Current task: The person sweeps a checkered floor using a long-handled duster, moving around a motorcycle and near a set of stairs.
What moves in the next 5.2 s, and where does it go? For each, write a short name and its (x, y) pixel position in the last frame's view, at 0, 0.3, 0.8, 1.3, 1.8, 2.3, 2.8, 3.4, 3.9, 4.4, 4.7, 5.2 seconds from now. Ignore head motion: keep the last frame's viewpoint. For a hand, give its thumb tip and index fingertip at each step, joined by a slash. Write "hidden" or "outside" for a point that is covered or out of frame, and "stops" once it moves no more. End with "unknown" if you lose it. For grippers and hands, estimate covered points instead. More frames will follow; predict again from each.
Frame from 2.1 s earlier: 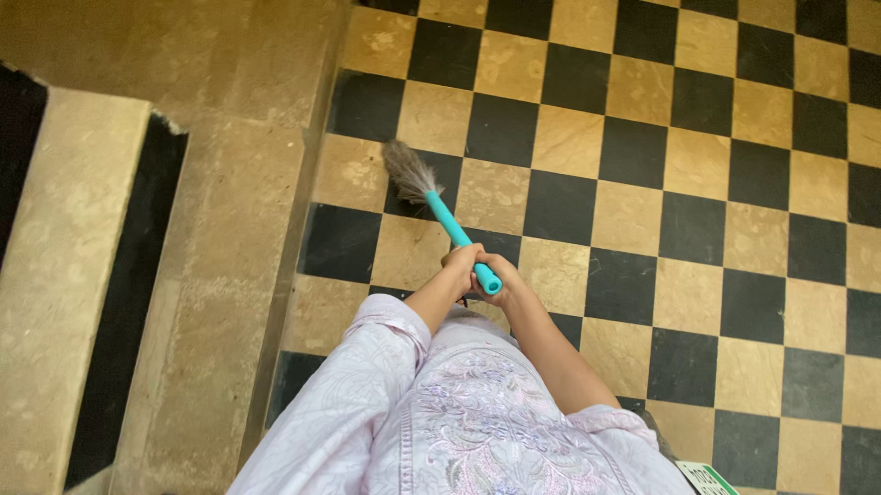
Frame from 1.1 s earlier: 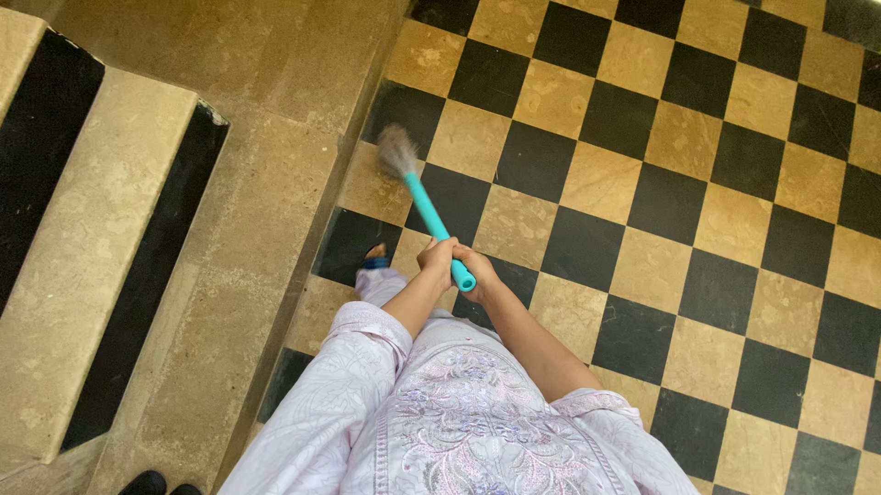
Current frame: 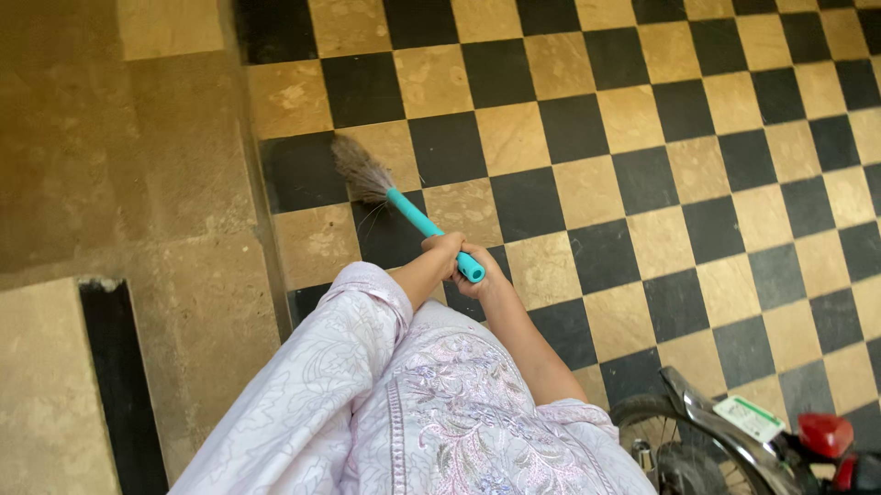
grass broom with turquoise handle: (406, 208) (450, 204) (535, 225) (521, 263) (490, 206) (555, 184) (580, 250) (499, 178) (584, 192) (653, 287) (644, 261) (610, 199)
left hand: (459, 239)/(449, 244) (488, 247)/(474, 251) (514, 271)/(517, 261) (505, 284)/(501, 290) (476, 235)/(473, 241) (541, 237)/(538, 242) (549, 264)/(547, 276) (490, 215)/(492, 222) (557, 237)/(557, 242) (621, 300)/(618, 309) (612, 277)/(611, 286) (608, 236)/(605, 241)
right hand: (457, 240)/(452, 251) (482, 249)/(476, 258) (506, 270)/(506, 263) (498, 282)/(490, 281) (468, 234)/(465, 233) (534, 235)/(533, 226) (545, 259)/(542, 257) (483, 218)/(481, 213) (556, 235)/(556, 231) (625, 295)/(624, 291) (612, 276)/(610, 270) (606, 244)/(602, 235)

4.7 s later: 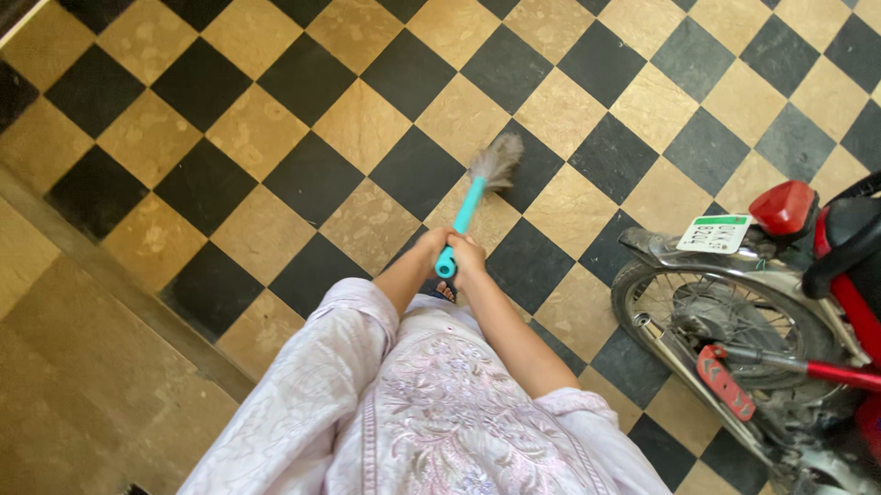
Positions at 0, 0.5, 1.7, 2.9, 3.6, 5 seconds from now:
grass broom with turquoise handle: (472, 199) (391, 174) (464, 110) (469, 38) (490, 66) (592, 32)
left hand: (458, 232)/(464, 241) (416, 207)/(420, 211) (455, 146)/(458, 154) (465, 95)/(468, 99) (471, 105)/(472, 111) (563, 72)/(557, 83)
right hand: (449, 237)/(447, 231) (417, 217)/(413, 208) (445, 147)/(446, 148) (452, 94)/(452, 90) (455, 94)/(458, 95) (553, 69)/(553, 68)

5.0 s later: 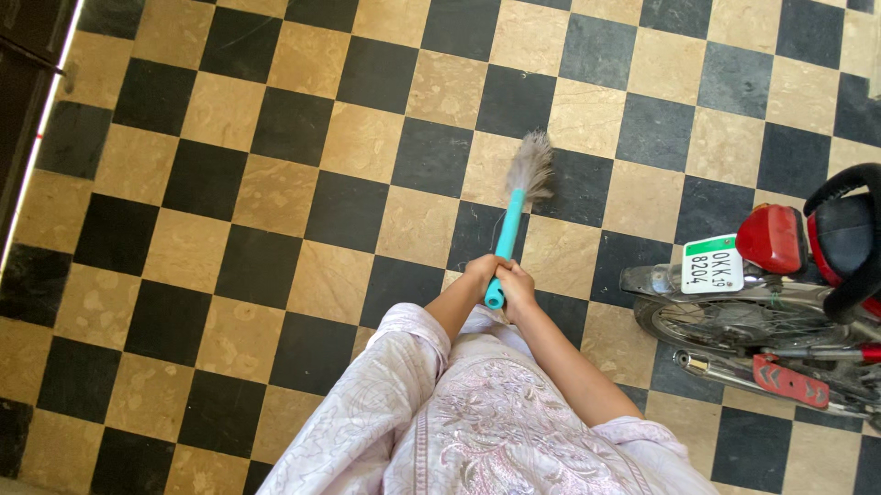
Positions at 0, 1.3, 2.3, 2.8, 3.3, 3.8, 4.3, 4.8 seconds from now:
grass broom with turquoise handle: (513, 214) (464, 130) (439, 134) (355, 121) (456, 52) (468, 75) (417, 53) (361, 35)
left hand: (506, 265)/(505, 272) (489, 193)/(493, 197) (459, 184)/(462, 188) (407, 159)/(409, 159) (467, 106)/(463, 106) (474, 116)/(476, 124) (422, 95)/(424, 103) (399, 73)/(402, 78)
right hand: (495, 268)/(495, 265) (482, 201)/(478, 194) (444, 190)/(443, 188) (405, 166)/(400, 161) (457, 114)/(458, 105) (460, 111)/(460, 107) (408, 95)/(410, 90) (390, 77)/(389, 74)

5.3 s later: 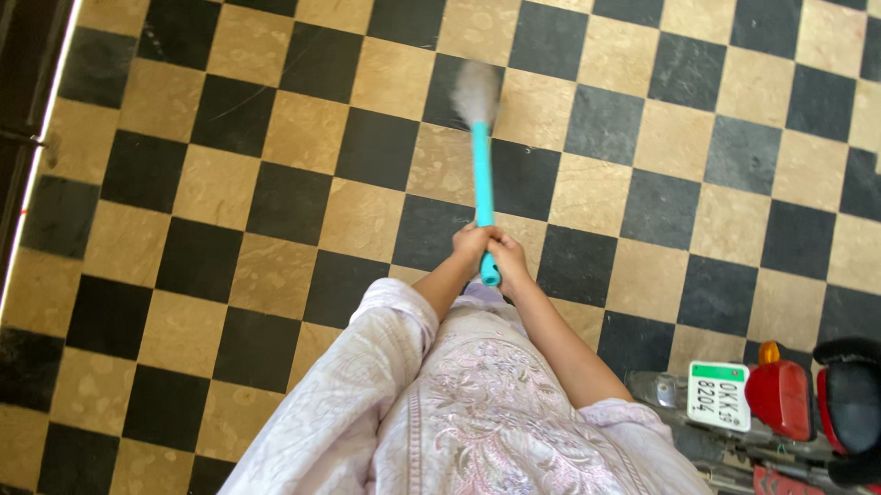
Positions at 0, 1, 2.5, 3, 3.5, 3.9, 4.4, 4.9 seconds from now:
grass broom with turquoise handle: (482, 162) (435, 167) (534, 125) (452, 118) (540, 52) (557, 78) (470, 49) (429, 9)
left hand: (494, 231)/(493, 229) (452, 213)/(459, 219) (522, 171)/(526, 182) (476, 155)/(480, 164) (538, 111)/(537, 116) (547, 110)/(548, 118) (475, 107)/(480, 116) (463, 59)/(465, 66)
right hand: (485, 239)/(483, 233) (445, 223)/(441, 223) (514, 173)/(509, 172) (483, 163)/(476, 158) (530, 115)/(536, 105) (535, 103)/(532, 107) (463, 100)/(462, 102) (462, 66)/(457, 61)

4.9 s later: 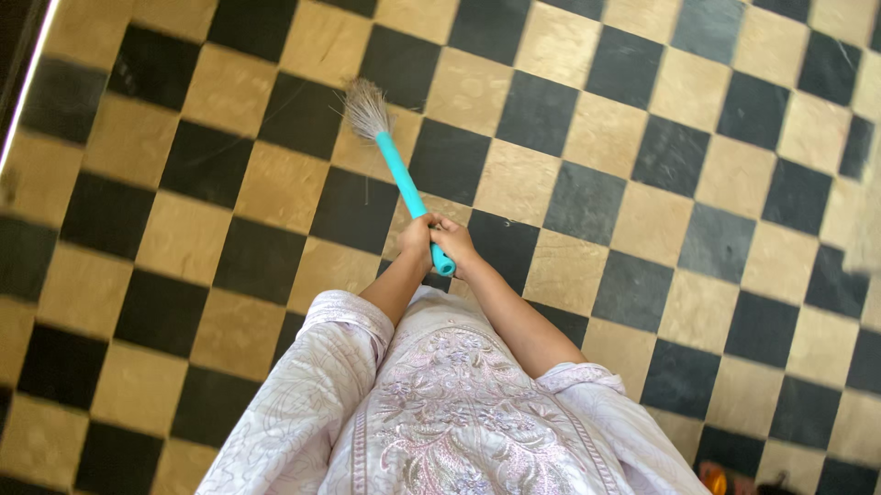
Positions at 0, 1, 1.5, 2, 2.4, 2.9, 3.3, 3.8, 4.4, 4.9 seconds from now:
grass broom with turquoise handle: (398, 168) (587, 284) (595, 226) (699, 255) (732, 381) (742, 344) (737, 307) (810, 382) (792, 405) (854, 319)
left hand: (430, 216)/(432, 220) (552, 308)/(555, 308) (572, 260)/(563, 265) (662, 302)/(647, 303) (691, 367)/(678, 370) (696, 341)/(683, 348) (710, 331)/(703, 335) (751, 399)/(738, 398) (757, 395)/(741, 398) (827, 351)/(810, 352)
right hand: (427, 232)/(424, 219) (539, 300)/(539, 295) (561, 257)/(556, 254) (648, 297)/(655, 291) (697, 361)/(696, 357) (710, 339)/(706, 333) (699, 324)/(691, 323) (748, 384)/(742, 376) (775, 386)/(759, 374) (810, 336)/(794, 326)

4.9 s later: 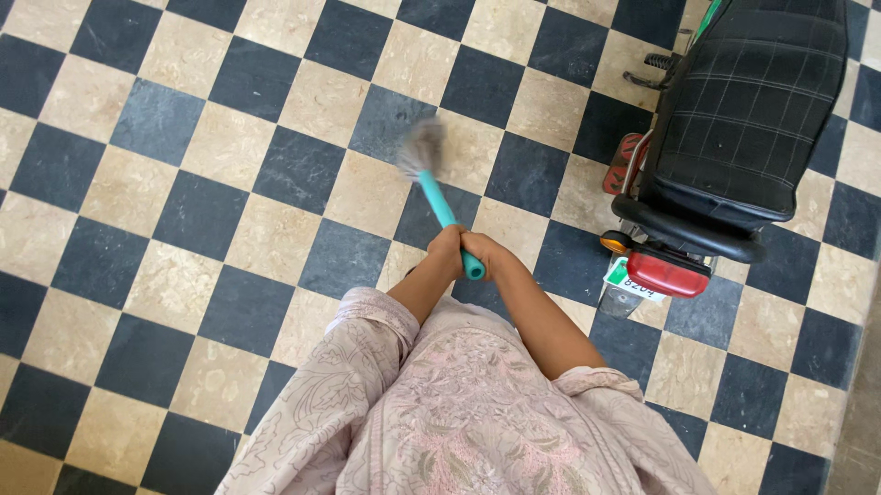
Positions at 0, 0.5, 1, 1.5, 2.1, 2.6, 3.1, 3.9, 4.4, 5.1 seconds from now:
grass broom with turquoise handle: (434, 194) (457, 155) (542, 193) (524, 122) (469, 58) (580, 49) (613, 89) (545, 34) (595, 6) (598, 2)
left hand: (463, 228)/(466, 233) (476, 199)/(477, 208) (526, 208)/(533, 219) (509, 154)/(514, 163) (491, 105)/(490, 112) (564, 98)/(565, 98) (589, 116)/(586, 128) (553, 77)/(551, 86) (598, 59)/(594, 70) (584, 46)/(583, 59)
right hand: (448, 240)/(439, 246) (459, 206)/(457, 196) (516, 203)/(512, 206) (496, 149)/(499, 148) (487, 109)/(480, 97) (557, 102)/(555, 94) (584, 103)/(587, 106) (554, 77)/(546, 68) (581, 68)/(590, 60) (577, 39)/(577, 40)

